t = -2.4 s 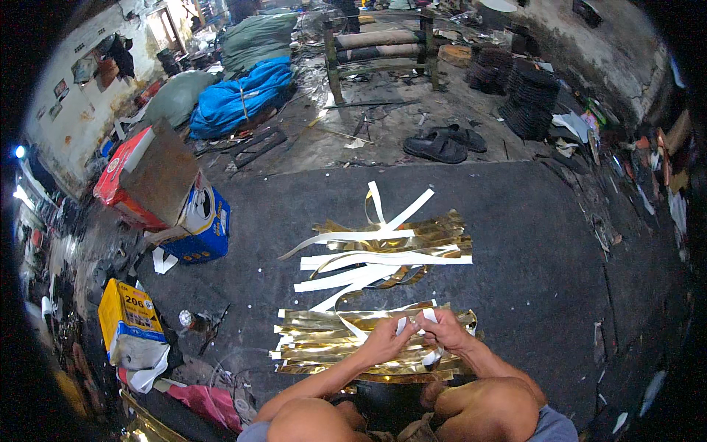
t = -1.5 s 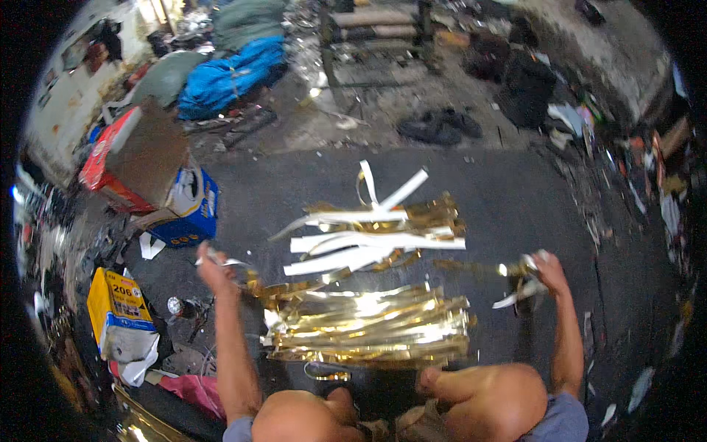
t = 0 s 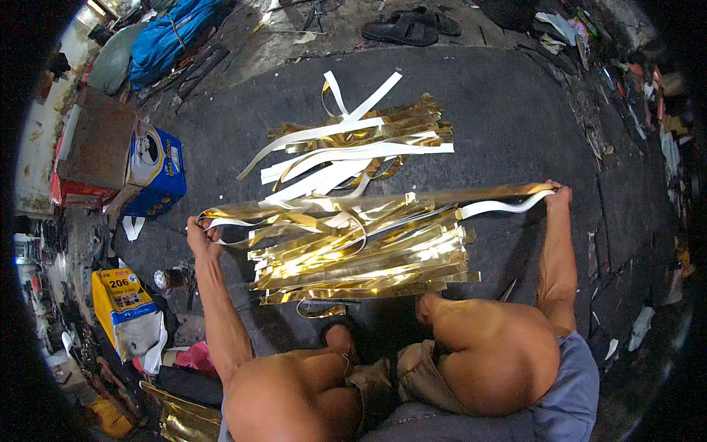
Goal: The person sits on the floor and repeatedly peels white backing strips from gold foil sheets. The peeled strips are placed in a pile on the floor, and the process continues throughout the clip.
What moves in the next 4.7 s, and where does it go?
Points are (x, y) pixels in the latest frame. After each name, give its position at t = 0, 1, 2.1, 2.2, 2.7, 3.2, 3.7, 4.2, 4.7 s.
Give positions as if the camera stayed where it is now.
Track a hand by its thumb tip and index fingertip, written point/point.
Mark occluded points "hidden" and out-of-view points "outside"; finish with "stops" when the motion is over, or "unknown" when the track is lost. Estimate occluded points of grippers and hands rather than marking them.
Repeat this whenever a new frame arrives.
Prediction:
bunch of gold and white foil strips: (370, 210) (300, 69) (330, 135) (330, 135) hidden hidden hidden hidden hidden
bunch of gold and white foil strips: hidden hidden (390, 214) (391, 226) (379, 198) (279, 201) (393, 215) (376, 185) (261, 218)
left hand: (196, 216)/(197, 224) (283, 121)/(240, 84) (390, 236)/(383, 235) (397, 235)/(387, 239) (289, 217)/(297, 215) (269, 204)/(262, 204) (394, 229)/(384, 237) (236, 200)/(242, 197) (221, 202)/(206, 203)
right hand: (556, 183)/(550, 179) outside (409, 211)/(415, 206) (398, 223)/(402, 224) (451, 199)/(440, 197) (445, 184)/(447, 173) (410, 208)/(415, 214) (508, 173)/(504, 170) (454, 199)/(458, 188)

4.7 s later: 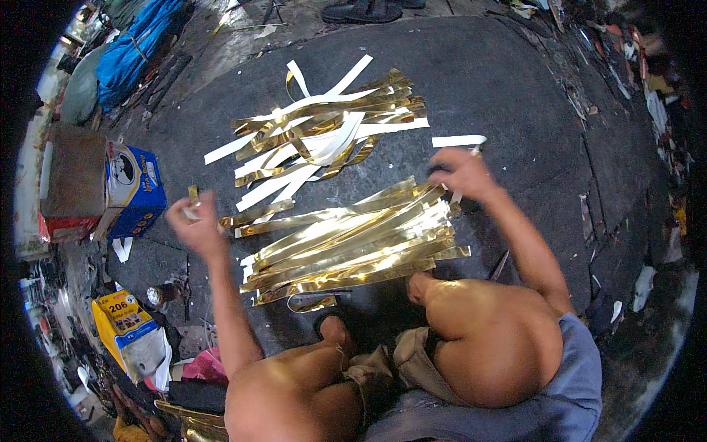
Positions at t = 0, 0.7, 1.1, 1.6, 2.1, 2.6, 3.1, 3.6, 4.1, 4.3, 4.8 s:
bunch of gold and white foil strips: (237, 218) (305, 224) (301, 227) (379, 205) (330, 164) (217, 228) (291, 216) (307, 227) (356, 197) (346, 175) (252, 226)
left hand: (198, 208)/(183, 212) (376, 234)/(370, 235) (375, 242)/(366, 245) (386, 208)/(374, 222) (220, 206)/(223, 199) (137, 246)/(141, 241) (371, 247)/(361, 236) (400, 249)/(392, 243) (302, 207)/(310, 210) (180, 239)/(185, 230) (309, 208)/(295, 205)
right hand: (436, 172)/(440, 160) (411, 203)/(413, 198) (412, 211)/(415, 203) (382, 200)/(381, 207) (484, 131)/(480, 128) (568, 145)/(562, 147) (410, 238)/(410, 225) (406, 229)/(410, 227) (425, 175)/(417, 186) (520, 154)/(510, 149) (427, 211)/(421, 198)

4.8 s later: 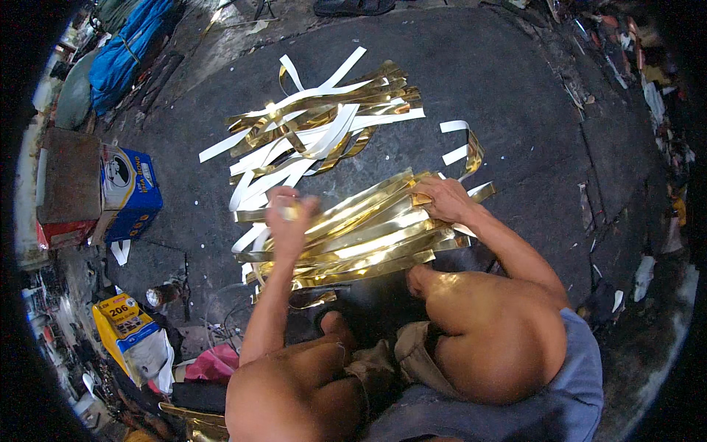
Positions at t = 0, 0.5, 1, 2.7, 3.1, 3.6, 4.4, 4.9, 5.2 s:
bunch of gold and white foil strips: (260, 215) (304, 223) (371, 171) (290, 209) (221, 231) (298, 223) (272, 210) (229, 190) (255, 75)
left hand: (316, 198)/(302, 195) (392, 232)/(382, 234) (283, 196)/(289, 196) (226, 207)/(239, 201) (178, 216)/(184, 221) (381, 237)/(371, 237) (206, 210)/(215, 209) (186, 163)/(194, 182) outside
right hand: (433, 203)/(428, 191) (414, 208)/(416, 203) (463, 151)/(449, 150) (509, 151)/(499, 146) (500, 163)/(504, 162) (447, 207)/(445, 199) (508, 133)/(498, 128) (496, 69)/(499, 45) (193, 82)/(193, 21)

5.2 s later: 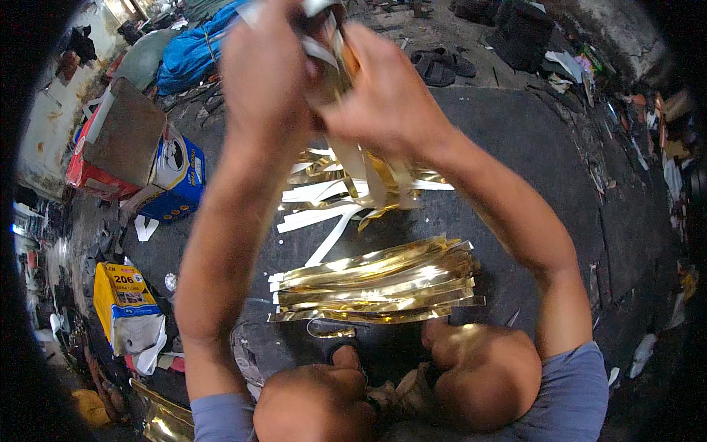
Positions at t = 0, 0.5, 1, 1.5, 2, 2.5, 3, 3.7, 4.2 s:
bunch of gold and white foil strips: (348, 122) (319, 127) (358, 176) (358, 176) hidden hidden hidden hidden hidden
bunch of gold and white foil strips: hidden hidden hidden (401, 252) (412, 249) (414, 259) (412, 263) (514, 257) (401, 246)
left hand: (302, 14)/(321, 25) (367, 218)/(362, 200) (356, 270)/(356, 257) (373, 271)/(373, 262) (416, 260)/(414, 243) (415, 268)/(412, 253) (414, 266)/(409, 279) (185, 246)/(190, 244) (400, 260)/(388, 266)
right hand: (309, 112)/(318, 57) (391, 80)/(401, 84) (439, 239)/(440, 232) (443, 238)/(446, 232) (445, 257)/(441, 251) (434, 250)/(431, 254) (414, 257)/(410, 267) (558, 222)/(550, 223) (423, 218)/(434, 220)

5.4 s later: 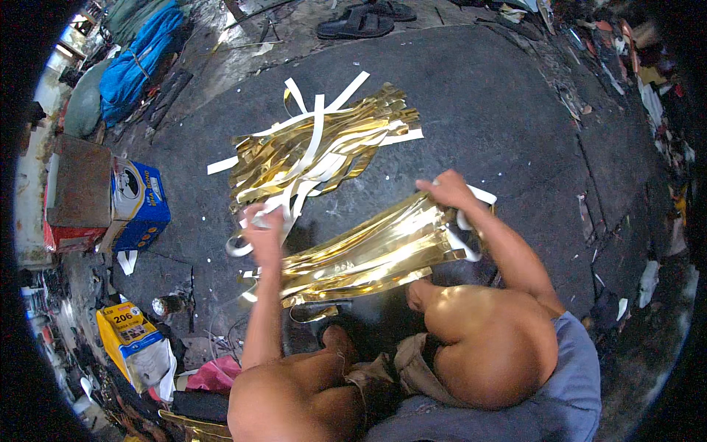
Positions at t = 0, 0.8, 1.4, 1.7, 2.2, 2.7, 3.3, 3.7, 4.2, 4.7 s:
bunch of gold and white foil strips: (260, 232) (381, 219) (375, 226) (373, 227) (361, 204) (251, 238) (367, 229) (367, 231) (269, 233) (237, 216)
left hand: (273, 210)/(262, 213) (397, 221)/(385, 230) (371, 219)/(377, 235) (370, 225)/(375, 233) (227, 240)/(235, 229) (232, 211)/(235, 215) (376, 232)/(366, 243) (377, 238)/(369, 250) (185, 245)/(190, 236) (186, 180)/(209, 194)
right hand: (423, 184)/(442, 195) (405, 205)/(409, 209) (383, 220)/(384, 227) (376, 225)/(384, 226) (520, 172)/(508, 168) (421, 171)/(425, 160) (378, 221)/(383, 221) (375, 223)/(370, 231) (518, 147)/(511, 146) (378, 200)/(374, 165)

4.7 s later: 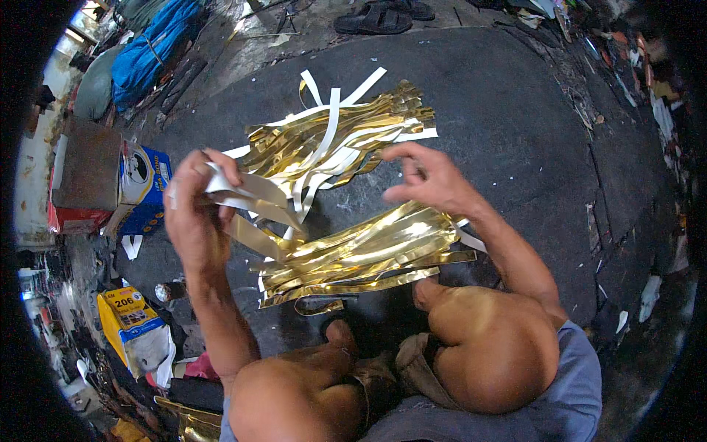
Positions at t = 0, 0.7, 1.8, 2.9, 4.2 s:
bunch of gold and white foil strips: (254, 201) (224, 130) (322, 196) (245, 74) (340, 144)
left hand: (205, 161)/(228, 178) (94, 107)/(156, 31) (153, 231)/(156, 233) unknown
right hand: (396, 195)/(394, 160) (355, 202)/(358, 179) (467, 177)/(472, 180) outside (425, 205)/(421, 201)

